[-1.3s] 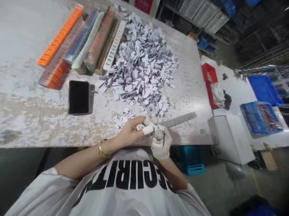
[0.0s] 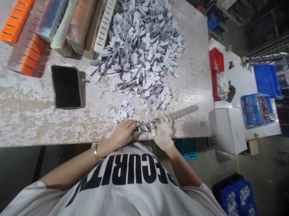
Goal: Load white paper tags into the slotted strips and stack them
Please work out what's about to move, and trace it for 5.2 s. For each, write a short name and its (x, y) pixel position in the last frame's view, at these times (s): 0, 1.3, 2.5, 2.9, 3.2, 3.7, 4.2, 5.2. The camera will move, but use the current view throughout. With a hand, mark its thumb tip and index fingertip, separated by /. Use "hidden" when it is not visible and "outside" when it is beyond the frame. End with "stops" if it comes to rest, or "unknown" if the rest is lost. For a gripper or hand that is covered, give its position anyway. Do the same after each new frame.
white paper tag: hidden hidden (163, 125) (164, 126) (163, 131) (154, 130) (150, 129) (144, 129)
left hand: (128, 131)/(134, 130) (147, 101)/(154, 98) (164, 131)/(151, 135) (164, 129)/(148, 132) (159, 133)/(152, 136) (137, 137)/(136, 132) (136, 135)/(136, 132) (150, 109)/(151, 108)
right hand: (152, 125)/(152, 127) (163, 124)/(162, 123) (167, 118)/(162, 120) (164, 127)/(161, 126) unknown

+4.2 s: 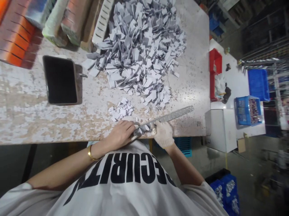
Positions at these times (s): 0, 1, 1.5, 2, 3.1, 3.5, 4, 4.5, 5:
grey slotted strip: (156, 122) (158, 121) (159, 123) (159, 119) (160, 116) (155, 119) (155, 120) (153, 118) (156, 119)
white paper tag: (149, 128) (143, 128) (145, 133) (144, 129) hidden hidden hidden hidden hidden
white paper tag: hidden hidden (154, 102) (155, 116) (161, 119) (154, 127) (147, 129) (145, 129) (146, 127)
left hand: (135, 133)/(135, 131) (149, 108)/(150, 106) (151, 106)/(153, 103) (155, 118)/(151, 118) (162, 120)/(150, 124) (147, 123)/(141, 123) (140, 126)/(137, 129) (144, 125)/(139, 128) (148, 106)/(152, 108)
right hand: (153, 125)/(155, 128) (160, 126)/(157, 124) (167, 123)/(163, 123) (162, 121)/(160, 121) (162, 124)/(160, 124) (157, 126)/(156, 130) (151, 125)/(152, 131) (149, 124)/(151, 129) (159, 126)/(157, 124)

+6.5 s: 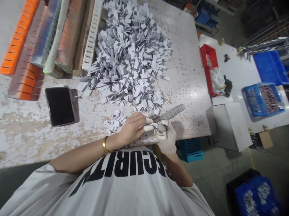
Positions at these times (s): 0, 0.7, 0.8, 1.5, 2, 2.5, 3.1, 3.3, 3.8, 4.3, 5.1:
white paper tag: (155, 125) (152, 130) (151, 131) (145, 133) (145, 132) (145, 133) (144, 133) (144, 133) (145, 134) hidden hidden
left hand: (154, 128)/(146, 128) (143, 126)/(140, 127) (139, 128)/(138, 130) (139, 131)/(139, 133) (138, 131)/(137, 133) (138, 131)/(137, 134) (137, 131)/(138, 133) (138, 131)/(138, 133) (140, 128)/(144, 129) (145, 124)/(146, 129) (142, 126)/(144, 128)
right hand: (159, 126)/(156, 127) (154, 129)/(155, 130) (151, 130)/(152, 131) (150, 130)/(151, 132) (149, 130)/(150, 128) (149, 131)/(149, 129) (148, 130)/(149, 129) (148, 130)/(149, 128) (147, 133)/(150, 129) (149, 130)/(149, 129) (148, 130)/(147, 128)

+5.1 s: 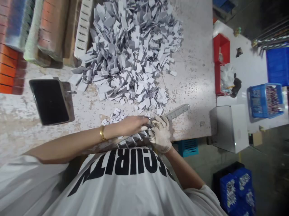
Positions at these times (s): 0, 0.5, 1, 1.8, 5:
grey slotted strip: (150, 126) (150, 128) (146, 137) (143, 137) (143, 137)
white paper tag: hidden hidden hidden (154, 120) (157, 131)
left hand: (144, 127)/(146, 129) (134, 133)/(137, 136) (140, 123)/(144, 122) (144, 127)/(148, 127) (155, 141)/(137, 135)
right hand: (150, 131)/(149, 129) (150, 130)/(148, 128) (150, 140)/(150, 137) (161, 123)/(160, 121) (153, 136)/(154, 130)

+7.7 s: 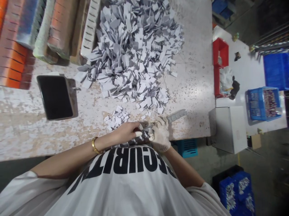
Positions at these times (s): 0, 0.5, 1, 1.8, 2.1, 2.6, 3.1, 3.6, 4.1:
grey slotted strip: (144, 130) (138, 134) stops
white paper tag: hidden hidden (146, 104) (151, 114) (154, 122) (161, 117) (153, 126) (154, 123) (154, 124)
right hand: (151, 130)/(149, 129) (139, 134)/(140, 132) (161, 124)/(158, 124) (161, 109)/(156, 113) (158, 118)/(157, 119) (164, 119)/(158, 116) (149, 132)/(152, 128) (155, 126)/(151, 127) (155, 128)/(152, 128)

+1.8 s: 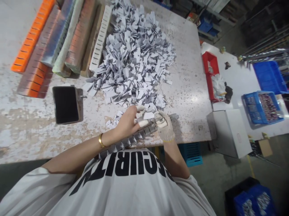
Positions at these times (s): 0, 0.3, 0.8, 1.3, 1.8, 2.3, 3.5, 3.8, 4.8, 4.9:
white paper tag: (149, 116) (152, 123) (158, 119) (151, 127) (151, 124) (152, 125) (146, 135) (145, 135) hidden hidden
left hand: (146, 120)/(144, 115) (149, 127)/(138, 132) (140, 122)/(136, 125) (148, 131)/(140, 132) (151, 128)/(145, 129) (150, 125)/(145, 123) (138, 135)/(135, 136) (137, 135)/(137, 135) (138, 121)/(142, 119) (140, 122)/(143, 121)
right hand: (158, 112)/(154, 115) (155, 120)/(155, 121) (161, 120)/(155, 118) (147, 133)/(150, 129) (153, 127)/(150, 128) (152, 129)/(150, 129) (148, 135)/(148, 134) (147, 134)/(146, 131) (158, 127)/(156, 126) (157, 124)/(157, 123)

